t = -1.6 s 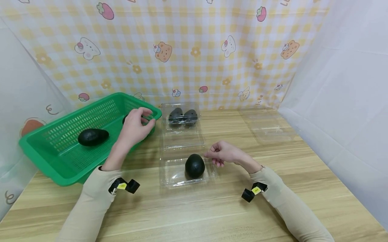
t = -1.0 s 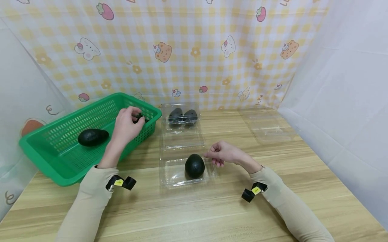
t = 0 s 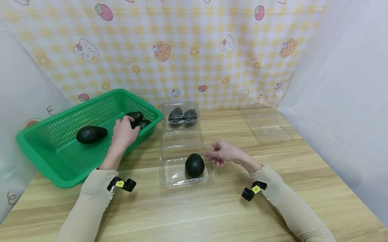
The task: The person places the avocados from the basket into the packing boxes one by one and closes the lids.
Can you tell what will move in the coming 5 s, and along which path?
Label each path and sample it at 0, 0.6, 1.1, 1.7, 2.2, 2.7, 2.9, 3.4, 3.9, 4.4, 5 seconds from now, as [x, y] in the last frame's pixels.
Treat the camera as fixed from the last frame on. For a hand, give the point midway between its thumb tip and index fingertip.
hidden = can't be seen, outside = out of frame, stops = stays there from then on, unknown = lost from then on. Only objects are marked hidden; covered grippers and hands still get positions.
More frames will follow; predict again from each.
dark oval avocado: [92, 134] [92, 134] hidden hidden hidden [119, 135] [120, 134] [119, 127] [119, 122] [120, 118] [129, 116]
left hand: [132, 123] [134, 126] [130, 127] [124, 129] unknown

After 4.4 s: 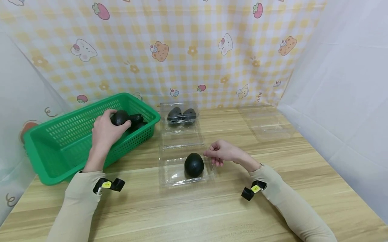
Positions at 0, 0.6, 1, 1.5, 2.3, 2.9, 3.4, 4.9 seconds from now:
dark oval avocado: [118, 119] [127, 116] [132, 117] [138, 119] [147, 127] [153, 134] [160, 140] [177, 158]
left hand: [118, 115] [126, 114] [132, 114] [137, 117] [147, 125] [153, 131] [162, 139] [179, 158]

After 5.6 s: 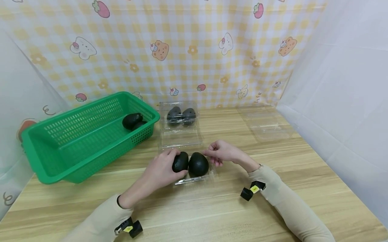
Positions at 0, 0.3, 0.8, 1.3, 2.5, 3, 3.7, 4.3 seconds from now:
left hand: [181, 165] [182, 165] [184, 162] [176, 150] [157, 146] [159, 148] stops
right hand: [205, 157] [204, 157] [206, 157] [206, 156] [202, 143] [203, 144] [206, 148] [207, 145]

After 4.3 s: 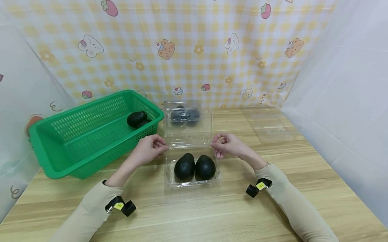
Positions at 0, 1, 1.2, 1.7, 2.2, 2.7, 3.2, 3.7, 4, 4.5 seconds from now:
dark oval avocado: [184, 167] [183, 161] [182, 159] [182, 157] [182, 155] [182, 155] [182, 152] [182, 146] stops
clear plastic clamshell box: [190, 153] [190, 152] [189, 155] [189, 154] [189, 153] [189, 153] [189, 151] [188, 145] stops
dark round avocado: [205, 167] [203, 161] [202, 160] [201, 157] [201, 155] [201, 155] [201, 153] [200, 146] stops
left hand: [164, 148] [161, 143] [160, 143] [159, 141] [161, 140] [161, 146] [162, 147] [162, 143] [161, 146] [163, 158]
right hand: [210, 145] [210, 140] [211, 141] [211, 140] [211, 140] [211, 147] [211, 150] [211, 144] [210, 146] [210, 154]

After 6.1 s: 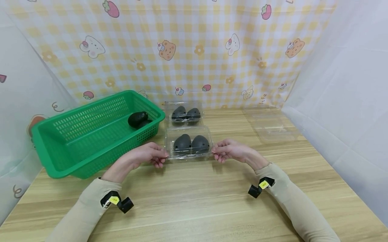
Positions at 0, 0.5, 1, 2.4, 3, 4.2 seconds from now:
dark oval avocado: [182, 145] [183, 145] [184, 145] [204, 141] [211, 139] [222, 133]
clear plastic clamshell box: [189, 144] [190, 144] [191, 144] [211, 140] [218, 138] [229, 132]
dark round avocado: [200, 145] [201, 145] [202, 145] [221, 142] [229, 140] [239, 134]
left hand: [165, 159] [165, 160] [166, 160] [188, 154] [198, 152] [212, 144]
right hand: [211, 154] [212, 155] [213, 156] [233, 152] [240, 149] [250, 140]

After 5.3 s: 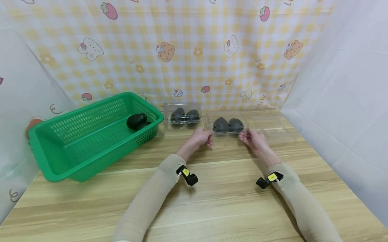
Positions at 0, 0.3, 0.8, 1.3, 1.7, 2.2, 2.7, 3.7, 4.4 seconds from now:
dark oval avocado: [220, 126] [219, 124] [218, 120] [217, 118] [216, 117] stops
clear plastic clamshell box: [227, 125] [226, 123] [225, 120] [223, 117] [222, 116] [222, 114] stops
dark round avocado: [236, 126] [234, 124] [233, 121] [231, 118] [230, 117] [230, 116] stops
left hand: [211, 136] [211, 132] [210, 126] [210, 123] [210, 123] [210, 121] [209, 120] [218, 127] [225, 129]
right hand: [244, 131] [243, 129] [242, 124] [239, 122] [237, 120] [236, 119] [236, 117] [231, 120] [240, 111]

